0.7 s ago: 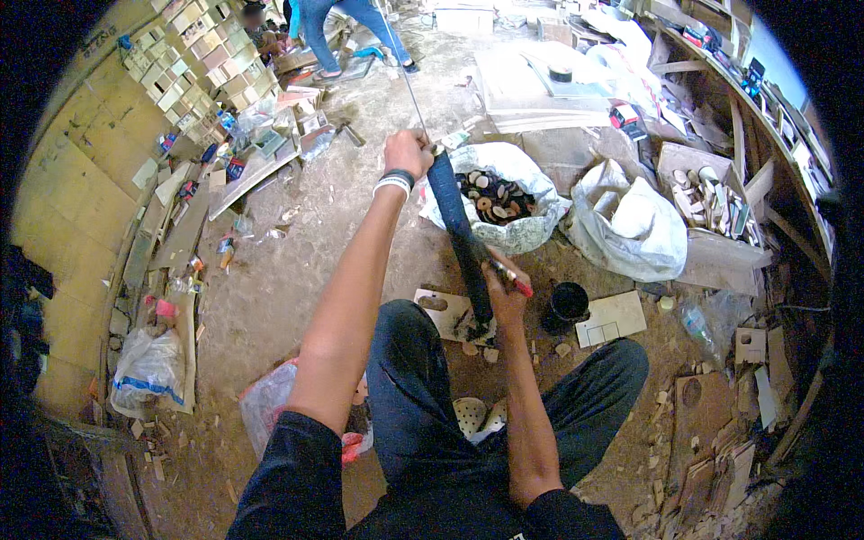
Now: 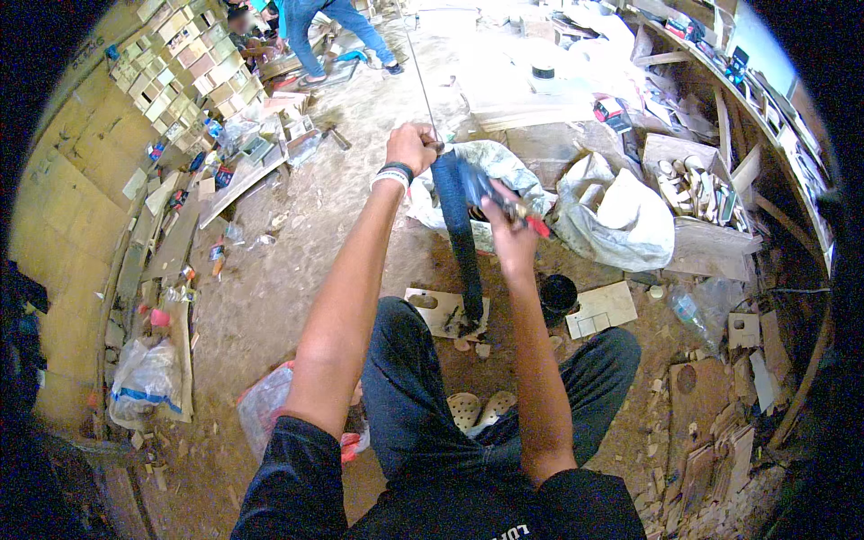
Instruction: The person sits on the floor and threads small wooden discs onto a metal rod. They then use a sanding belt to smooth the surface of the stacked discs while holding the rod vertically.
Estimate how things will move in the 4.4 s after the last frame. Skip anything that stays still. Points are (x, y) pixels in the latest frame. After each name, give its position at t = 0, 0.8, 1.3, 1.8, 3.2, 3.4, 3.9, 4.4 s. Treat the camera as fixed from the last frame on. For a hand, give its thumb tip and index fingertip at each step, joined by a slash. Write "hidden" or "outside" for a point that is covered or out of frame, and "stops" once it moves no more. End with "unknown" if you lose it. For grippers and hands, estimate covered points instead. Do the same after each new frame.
stack of black-painted wooden discs: (460, 236) (465, 238) (471, 237) (463, 234) (464, 247) (475, 220) (438, 100) (653, 264)
thin metal rod: (429, 111) (438, 113) (452, 110) (439, 117) (440, 121) (471, 100) outside (490, 153)
paintbrush with red-tipped handle: (506, 207) (512, 261) (530, 224) (510, 303) (545, 297) (547, 304) stops
left hand: (433, 146)/(433, 145) (445, 148)/(445, 147) (459, 149)/(454, 146) (450, 147)/(440, 148) (440, 162)/(445, 159) (455, 140)/(464, 136) outside (521, 197)/(530, 192)
right hand: (485, 214)/(492, 196) (500, 262)/(506, 248) (509, 226)/(513, 209) (496, 303)/(500, 292) (547, 304)/(547, 281) (523, 302)/(522, 284) (498, 259)/(489, 256) (763, 371)/(764, 365)

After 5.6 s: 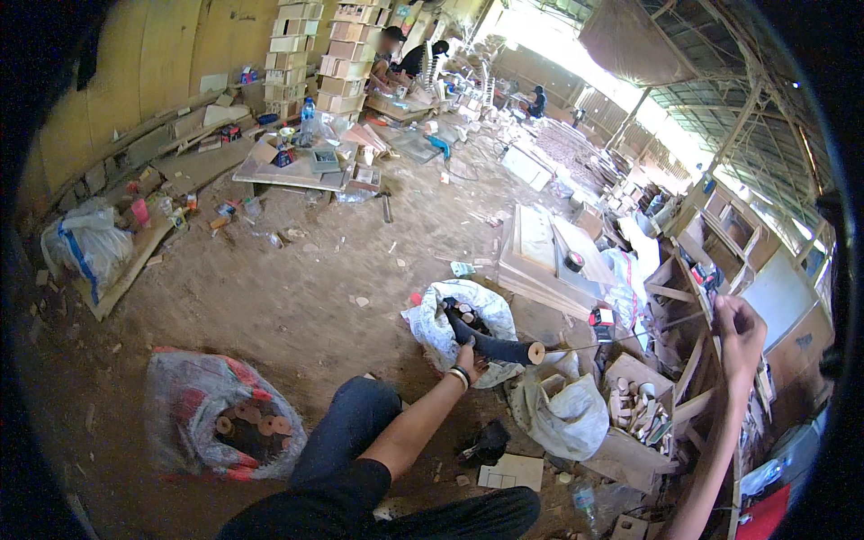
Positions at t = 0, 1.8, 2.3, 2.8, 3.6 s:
stack of black-painted wooden discs: (489, 347) (474, 347) (503, 329) (476, 342) (471, 331)
thin metal rod: (614, 347) (640, 341) hidden hidden (691, 498)
left hand: (470, 335)/(481, 346) (455, 341)/(467, 345) (497, 329)/(504, 335) (470, 334)/(478, 338) (473, 340)/(475, 346)
right hand: (721, 302)/(720, 305) (796, 302)/(793, 294) unknown

